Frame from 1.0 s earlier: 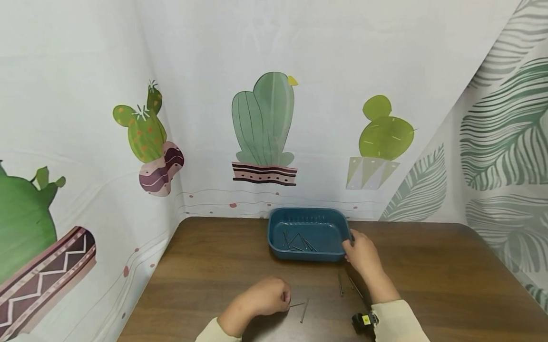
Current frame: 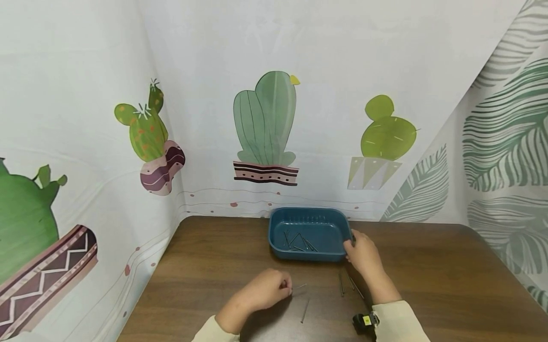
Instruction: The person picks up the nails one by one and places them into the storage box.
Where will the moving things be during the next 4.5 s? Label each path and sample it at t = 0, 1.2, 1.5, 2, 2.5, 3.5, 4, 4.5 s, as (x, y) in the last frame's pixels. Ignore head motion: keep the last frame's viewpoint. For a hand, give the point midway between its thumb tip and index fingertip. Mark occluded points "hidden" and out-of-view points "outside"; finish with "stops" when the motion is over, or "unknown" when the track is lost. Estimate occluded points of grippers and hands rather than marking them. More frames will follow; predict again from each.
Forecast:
thin metal nail: (298, 289) (296, 270) (295, 265) (294, 251) (295, 236) (291, 218) (291, 218) hidden
left hand: (292, 294) (292, 273) (290, 266) (289, 251) (293, 236) (296, 211) (296, 210) (298, 207)

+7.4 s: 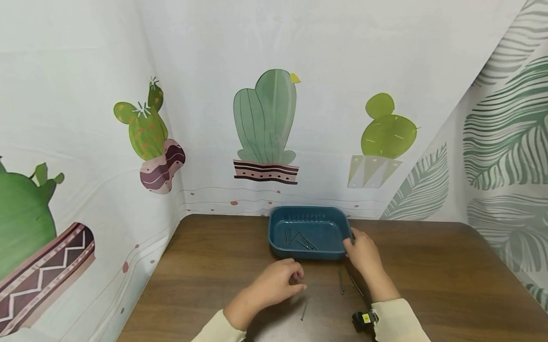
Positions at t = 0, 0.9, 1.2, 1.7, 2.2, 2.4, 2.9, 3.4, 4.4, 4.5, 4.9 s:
thin metal nail: (305, 308) (304, 301) (303, 300) (301, 300) (302, 300) (302, 299) (304, 285) (304, 284) (292, 265) (292, 262) (291, 250)
left hand: (305, 286) (301, 313) (295, 310) (293, 304) (294, 302) (295, 300) (297, 290) (300, 284) (299, 260) (299, 257) (298, 245)

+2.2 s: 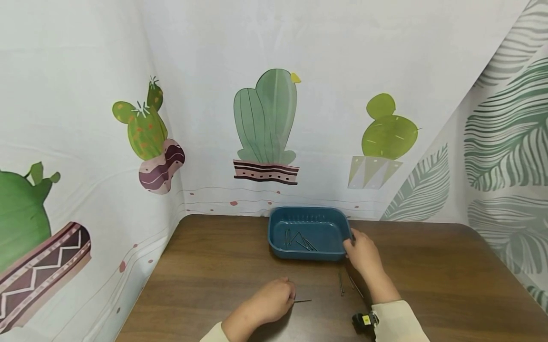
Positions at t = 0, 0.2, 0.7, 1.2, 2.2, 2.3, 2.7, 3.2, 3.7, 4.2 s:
thin metal nail: (302, 301) (302, 300) (303, 286) (304, 286) (292, 266) (292, 263) (291, 251) (290, 233) (290, 229) (290, 227)
left hand: (293, 303) (295, 302) (297, 291) (300, 285) (299, 261) (299, 258) (298, 246) (294, 226) (294, 220) (295, 216)

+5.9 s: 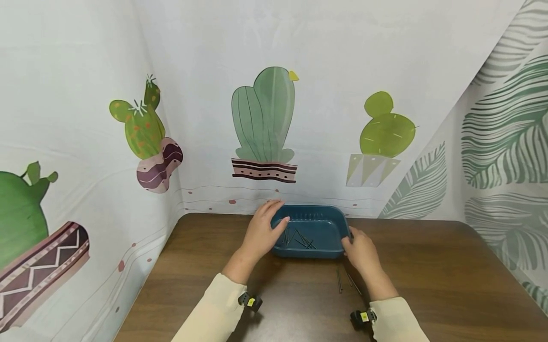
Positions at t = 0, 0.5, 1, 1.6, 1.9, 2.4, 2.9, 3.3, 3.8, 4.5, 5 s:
left hand: (289, 211) (281, 217) (274, 223) (271, 227) stops

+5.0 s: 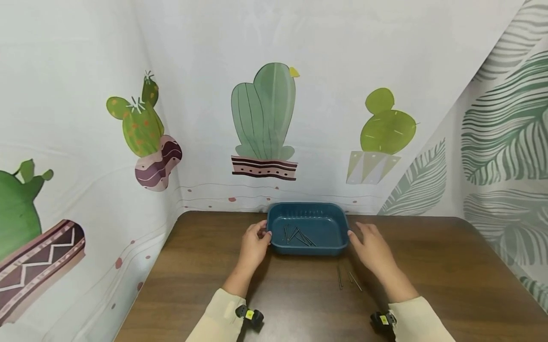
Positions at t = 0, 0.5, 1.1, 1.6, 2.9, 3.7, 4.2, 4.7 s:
thin metal nail: (355, 280) (355, 280) (355, 280) (355, 280) (356, 280) (355, 266) (352, 262) (348, 263)
right hand: (357, 227) (364, 245) (362, 271) (363, 286) (368, 292) (365, 278) (362, 265) (356, 258)

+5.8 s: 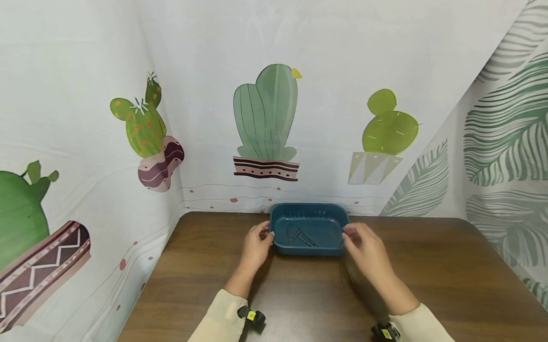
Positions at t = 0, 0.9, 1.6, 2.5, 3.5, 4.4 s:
thin metal nail: (339, 238) (330, 221) (325, 211) hidden hidden hidden
right hand: (347, 234) (338, 213) (331, 202) (325, 198) (326, 203) (332, 214)

